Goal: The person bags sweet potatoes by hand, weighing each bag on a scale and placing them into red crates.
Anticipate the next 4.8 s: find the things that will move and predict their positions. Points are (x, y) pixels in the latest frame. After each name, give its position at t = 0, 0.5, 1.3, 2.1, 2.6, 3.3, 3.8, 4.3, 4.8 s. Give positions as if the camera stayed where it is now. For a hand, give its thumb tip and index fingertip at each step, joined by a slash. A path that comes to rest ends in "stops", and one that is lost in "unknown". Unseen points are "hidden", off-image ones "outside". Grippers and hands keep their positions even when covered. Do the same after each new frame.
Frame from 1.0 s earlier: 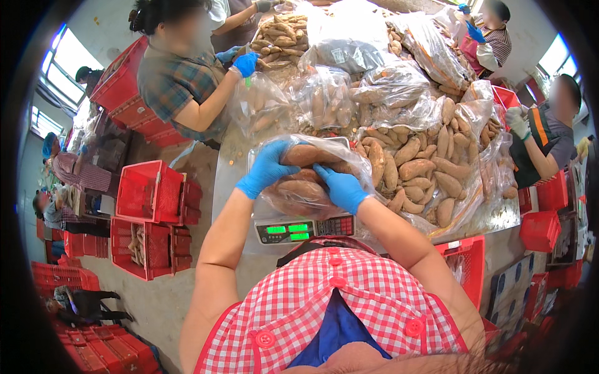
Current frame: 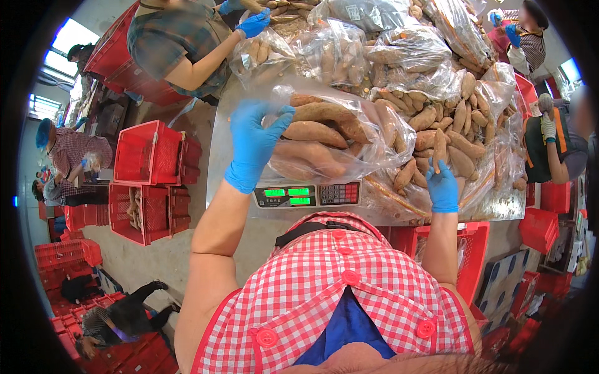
clear plastic bag of sweet potatoes: (318, 138) (318, 138) (306, 133) (303, 133) (311, 134) (303, 128) (314, 132) (312, 132) (401, 117)
red crate of bagged sweet potatoes: (454, 262) (454, 262) (454, 262) (454, 262) (454, 262) (454, 262) (454, 262) (454, 262) (451, 296)
left hand: (289, 116)/(286, 109) (288, 118)/(293, 120) (286, 81)/(297, 58) (263, 120)/(264, 123) (314, 128)/(331, 121) (277, 98)/(275, 98) (304, 123)/(302, 99) (302, 110)/(300, 114) (408, 63)/(401, 69)
right hand: (442, 161)/(437, 156) (439, 156)/(444, 148) (283, 102)/(275, 74) (336, 136)/(333, 142) (311, 128)/(303, 102) (311, 164)/(316, 157) (319, 168)/(320, 160) (378, 207)/(379, 199) (423, 236)/(427, 235)

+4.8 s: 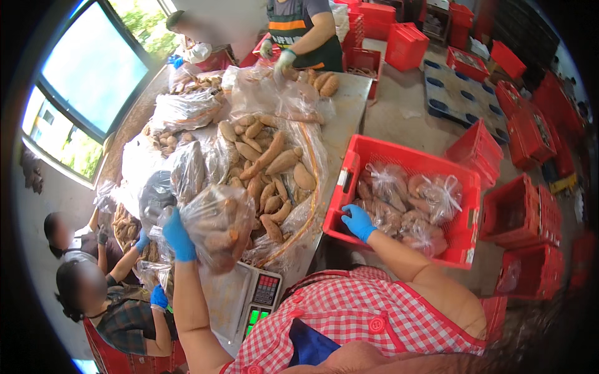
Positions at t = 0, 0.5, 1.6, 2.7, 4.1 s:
clear plastic bag of sweet potatoes: (220, 224) (237, 187) stops
red crate of bagged sweet potatoes: (404, 201) (409, 189) (402, 209) (423, 210) (413, 202)
left hand: (174, 215)/(179, 220) (338, 191)/(335, 190) (347, 208)/(351, 191) (357, 216)/(350, 211) (367, 214)/(357, 207)
right hand: (340, 219)/(342, 213) (405, 258)/(401, 253) (427, 261)/(425, 259) (435, 252)/(432, 250) (438, 247)/(435, 241)

